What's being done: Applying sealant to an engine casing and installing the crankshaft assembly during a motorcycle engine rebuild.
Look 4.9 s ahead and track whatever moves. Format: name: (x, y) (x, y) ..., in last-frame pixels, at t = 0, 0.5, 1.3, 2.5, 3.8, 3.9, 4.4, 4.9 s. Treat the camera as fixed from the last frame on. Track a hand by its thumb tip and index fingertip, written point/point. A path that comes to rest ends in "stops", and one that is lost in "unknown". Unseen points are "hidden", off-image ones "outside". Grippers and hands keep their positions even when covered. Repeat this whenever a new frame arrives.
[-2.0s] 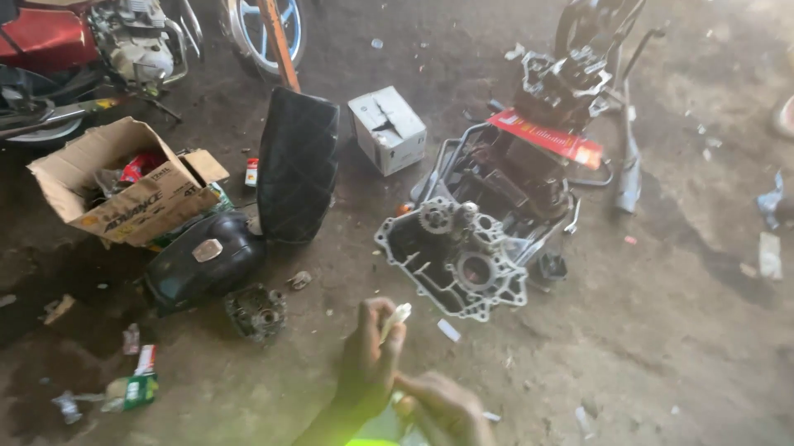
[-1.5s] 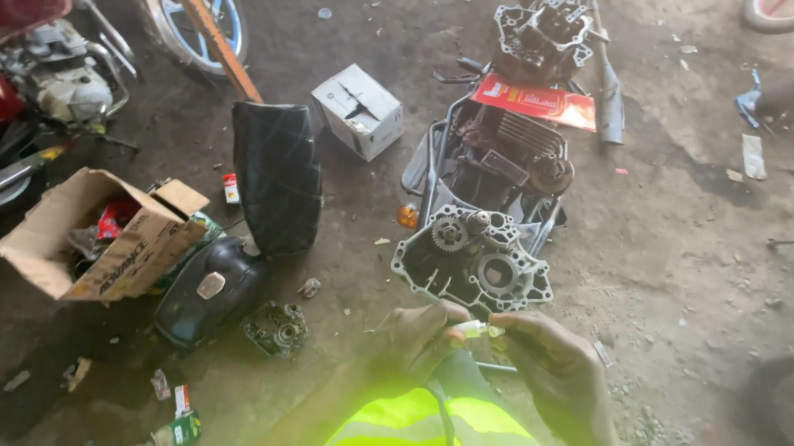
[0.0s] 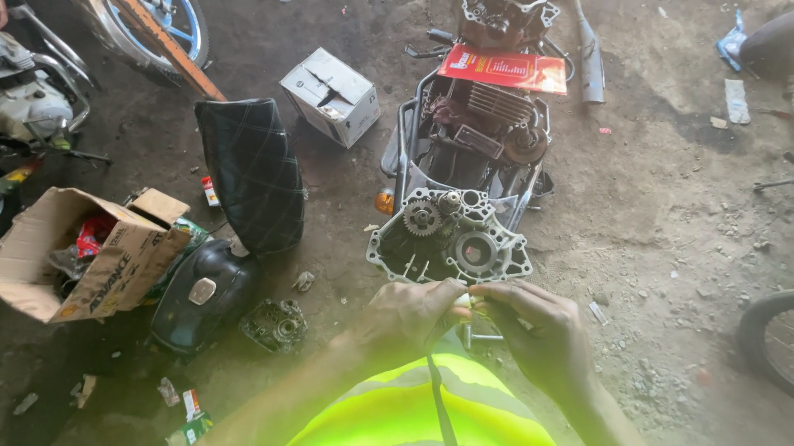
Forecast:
small yellow sealant tube: (460, 301) (454, 282) (465, 276) (558, 248) (620, 195) (619, 195) (580, 203) (569, 252)
metal T-handle wrench: (481, 337) (485, 336) (497, 339) hidden hidden hidden hidden hidden
left hand: (468, 316)/(460, 301) (456, 279)/(458, 297) (466, 276)/(467, 289) (569, 252)/(567, 246) (636, 190)/(625, 179) (633, 194)/(622, 182) (599, 202)/(597, 194) (566, 266)/(563, 231)
right hand: (487, 304)/(475, 293) (472, 276)/(460, 274) (481, 285)/(476, 273) (546, 204)/(534, 208) (584, 259)/(576, 257) (586, 259)/(575, 259) (598, 261)/(582, 256) (580, 252)/(568, 235)

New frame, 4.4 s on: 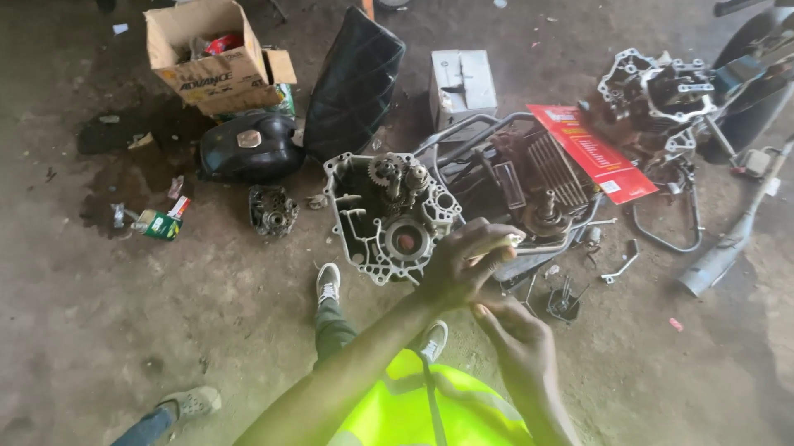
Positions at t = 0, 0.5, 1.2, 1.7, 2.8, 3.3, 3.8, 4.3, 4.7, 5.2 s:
small yellow sealant tube: (499, 245) (458, 282) (441, 293) (442, 297) (396, 283) (396, 285) (396, 284) (396, 282) (395, 281) (396, 276)
left hand: (516, 260)/(519, 248) (446, 291)/(465, 256) (434, 310)/(425, 325) (433, 316)/(436, 309) (396, 304)/(395, 320) (394, 304)/(395, 325) (393, 303)/(395, 324) (392, 303)/(394, 324) (392, 301)/(395, 322) (395, 297)/(397, 317)
right hand: (477, 315)/(471, 303) (466, 289)/(473, 273) (459, 295)/(467, 264) (458, 300)/(463, 274) (472, 297)/(466, 270) (458, 308)/(444, 274) (461, 311)/(438, 289) (448, 316)/(429, 292) (439, 317)/(424, 289) (433, 299)/(416, 274)

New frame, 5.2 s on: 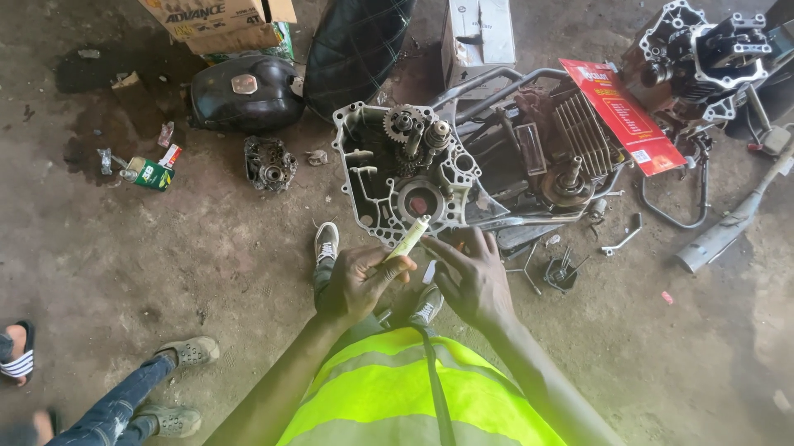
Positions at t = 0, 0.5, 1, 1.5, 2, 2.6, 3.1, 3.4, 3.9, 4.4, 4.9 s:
right hand: (443, 265)/(426, 239) (453, 262)/(429, 252) (449, 263)/(425, 249) (456, 258)/(437, 248) (457, 261)/(436, 246) (474, 260)/(452, 249) (481, 250)/(465, 231) (479, 255)/(462, 238) (471, 265)/(456, 252) (488, 249)/(469, 230) (484, 253)/(463, 242)

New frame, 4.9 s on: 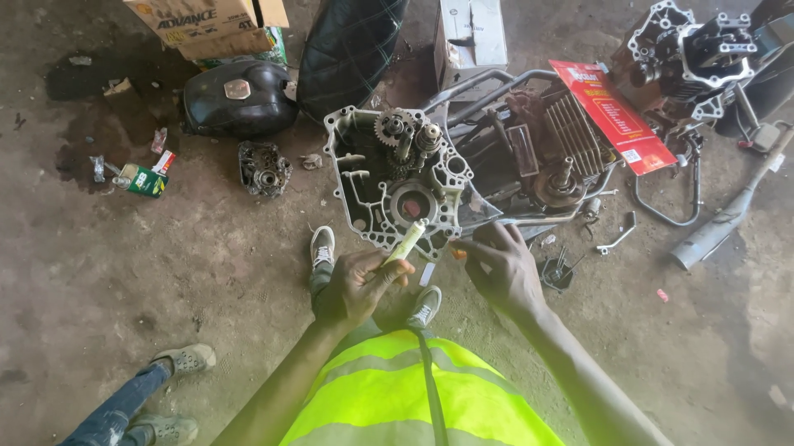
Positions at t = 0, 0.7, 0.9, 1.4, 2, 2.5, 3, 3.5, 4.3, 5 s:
left hand: (408, 266)/(408, 285) (397, 261)/(399, 281) (402, 257)/(404, 277) (405, 254)/(406, 274) (404, 254)/(404, 274) (399, 253)/(402, 273) (398, 253)/(401, 274) (400, 254)/(400, 275) (398, 260)/(400, 278) (398, 264)/(398, 283)
right hand: (478, 255)/(456, 245) (478, 211)/(456, 187) (474, 206)/(453, 182) (474, 194)/(455, 175) (470, 194)/(449, 184) (461, 180)/(442, 160) (454, 187)/(436, 171) (458, 197)/(437, 181) (473, 188)/(455, 175) (486, 210)/(462, 190)

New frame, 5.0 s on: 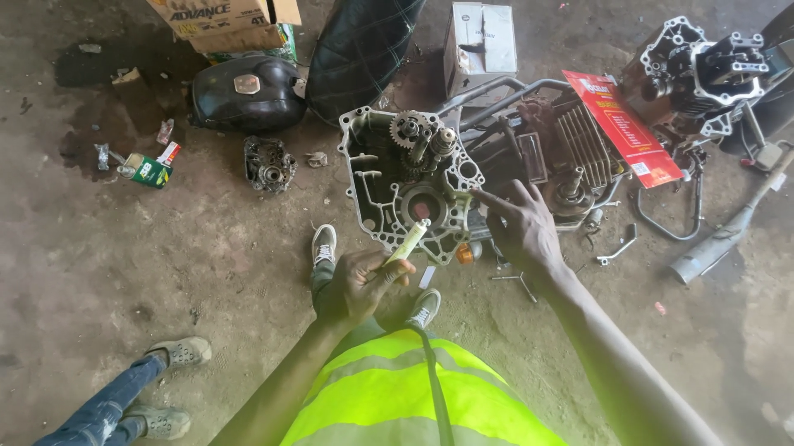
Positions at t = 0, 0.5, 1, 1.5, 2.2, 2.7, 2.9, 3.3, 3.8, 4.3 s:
small yellow sealant tube: (408, 243) (413, 242) (407, 237) (421, 225) (404, 214) (414, 202) (421, 198) (431, 200) (419, 197) (412, 197)
left hand: (410, 265)/(408, 285) (418, 264)/(414, 286) (405, 256)/(412, 263) (421, 245)/(426, 257) (405, 233)/(411, 242) (415, 219)/(421, 231) (421, 214)/(427, 228) (431, 215)/(436, 228) (420, 211)/(426, 226) (413, 212)/(419, 227)
right hand: (496, 216)/(473, 195) (484, 203)/(470, 188) (481, 154)/(459, 139) (481, 167)/(455, 156) (465, 133)/(447, 117) (468, 139)/(441, 123) (470, 154)/(446, 131) (468, 138)/(440, 119) (467, 130)/(432, 114) (457, 128)/(427, 115)

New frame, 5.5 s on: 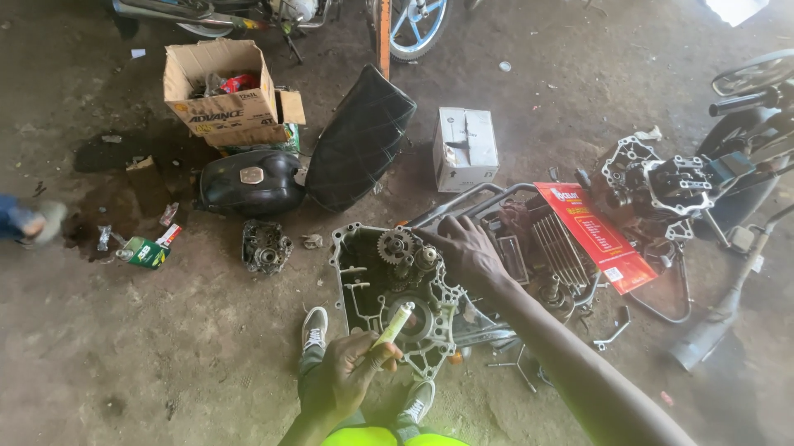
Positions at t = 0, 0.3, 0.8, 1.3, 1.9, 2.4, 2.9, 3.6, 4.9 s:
small yellow sealant tube: (395, 326) (378, 329) (369, 316) (327, 279) (300, 255) (316, 239) (319, 199) (311, 167) (304, 150)
left hand: (391, 348)/(402, 356) (373, 350)/(385, 362) (354, 332)/(370, 349) (306, 282)/(302, 303) (278, 255)/(281, 279) (291, 234)/(285, 251) (301, 192)/(285, 201) (296, 159)/(274, 166) (290, 139)/(270, 154)
right hand: (454, 253)/(416, 229) (455, 258)/(417, 240) (456, 248)/(431, 234) (344, 285)/(384, 262) (303, 257)/(343, 240) (316, 242)/(346, 235) (322, 227)/(347, 225) (362, 221)/(402, 223) (348, 236)/(370, 227)

